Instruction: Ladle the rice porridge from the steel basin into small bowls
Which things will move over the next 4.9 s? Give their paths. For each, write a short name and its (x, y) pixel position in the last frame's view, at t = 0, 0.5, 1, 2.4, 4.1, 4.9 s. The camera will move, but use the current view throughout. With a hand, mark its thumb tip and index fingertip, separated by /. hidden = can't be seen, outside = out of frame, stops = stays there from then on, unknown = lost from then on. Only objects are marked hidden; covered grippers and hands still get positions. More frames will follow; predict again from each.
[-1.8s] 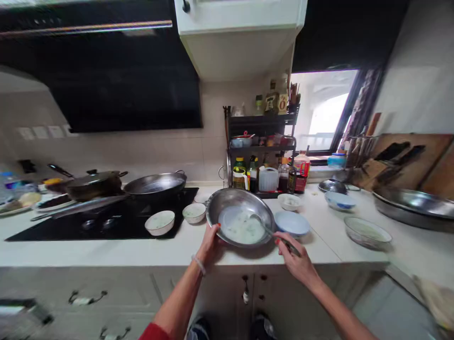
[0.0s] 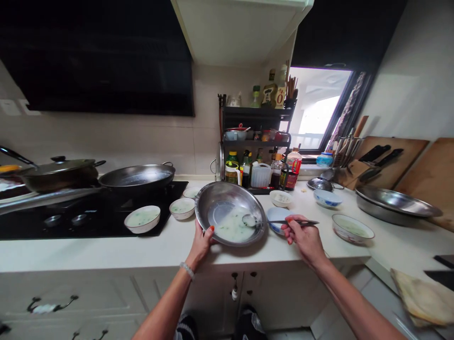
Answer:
long-handled steel ladle: (279, 222) (279, 221) (300, 215) (272, 232) (307, 233) (273, 226)
right hand: (286, 217)/(287, 219) (287, 216)/(289, 218) (308, 212)/(310, 213) (277, 232)/(274, 231) (315, 249)/(309, 244) (278, 226)/(277, 226)

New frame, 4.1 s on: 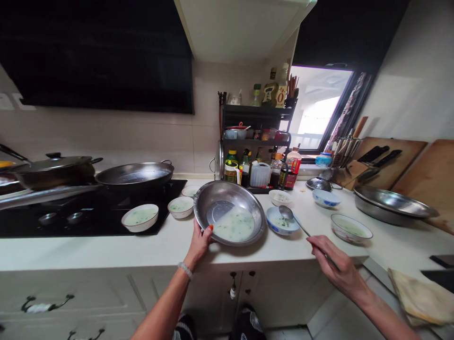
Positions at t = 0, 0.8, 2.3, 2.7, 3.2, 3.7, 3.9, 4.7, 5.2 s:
long-handled steel ladle: (306, 233) (273, 226) (311, 230) (311, 225) (270, 231) (276, 224) (277, 225) (318, 219) (312, 228)
right hand: (315, 249)/(308, 244) (278, 226)/(277, 226) (321, 241)/(315, 236) (320, 229)/(316, 226) (276, 231)/(273, 230) (283, 222)/(284, 223) (285, 222)/(286, 223) (325, 215)/(328, 216) (318, 238)/(314, 232)

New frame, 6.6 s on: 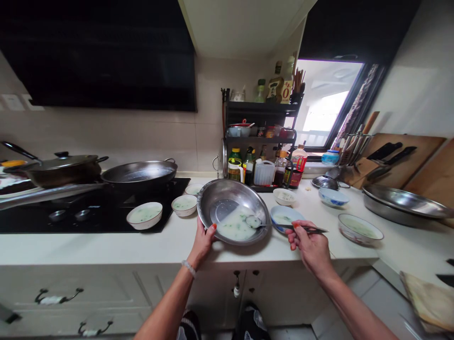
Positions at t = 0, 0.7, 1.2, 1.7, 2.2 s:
long-handled steel ladle: (284, 226) (285, 226) (318, 217) (317, 232) (284, 230)
right hand: (293, 223)/(294, 223) (293, 223)/(295, 223) (324, 214)/(328, 213) (324, 248)/(319, 240) (292, 235)/(290, 231)

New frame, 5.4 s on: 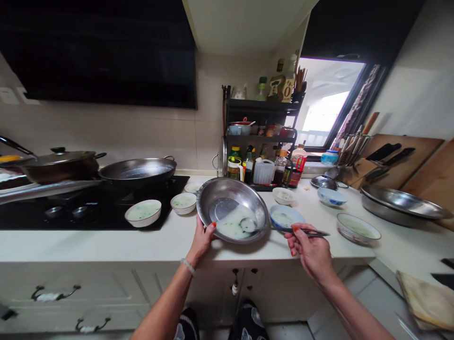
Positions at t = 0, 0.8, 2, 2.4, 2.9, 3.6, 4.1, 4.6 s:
long-handled steel ladle: (282, 230) (311, 218) (278, 228) (277, 225) (283, 225) (304, 218) (321, 226) (296, 231)
right hand: (293, 226)/(294, 227) (323, 217)/(326, 216) (285, 238)/(280, 232) (286, 223)/(285, 224) (293, 222)/(294, 223) (315, 216)/(319, 215) (327, 230)/(327, 226) (304, 238)/(301, 232)

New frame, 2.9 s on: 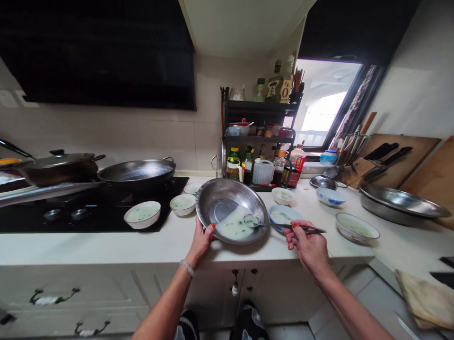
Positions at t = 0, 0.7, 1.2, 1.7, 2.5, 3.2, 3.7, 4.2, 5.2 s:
long-handled steel ladle: (282, 226) (302, 218) (320, 226) (295, 231) (286, 229) (326, 220) (315, 227) (296, 231) (283, 227)
right hand: (292, 222)/(293, 223) (314, 216)/(317, 215) (326, 230)/(326, 226) (303, 238)/(300, 232) (295, 226)/(296, 226) (332, 217)/(336, 217) (325, 246)/(316, 238) (307, 238)/(301, 232) (294, 224)/(293, 225)

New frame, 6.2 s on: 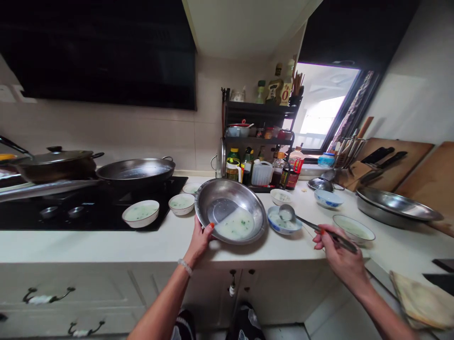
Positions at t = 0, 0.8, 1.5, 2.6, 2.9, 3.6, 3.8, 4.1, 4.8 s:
long-handled steel ladle: (314, 227) (279, 229) (279, 226) (293, 220) (317, 218) (310, 227) (293, 229) (270, 228) (280, 226)
right hand: (322, 232)/(318, 227) (287, 235)/(283, 232) (288, 222)/(287, 223) (303, 217)/(306, 217) (326, 214)/(328, 214) (320, 232)/(316, 228) (303, 231)/(299, 229) (278, 227)/(276, 227) (288, 223)/(287, 224)

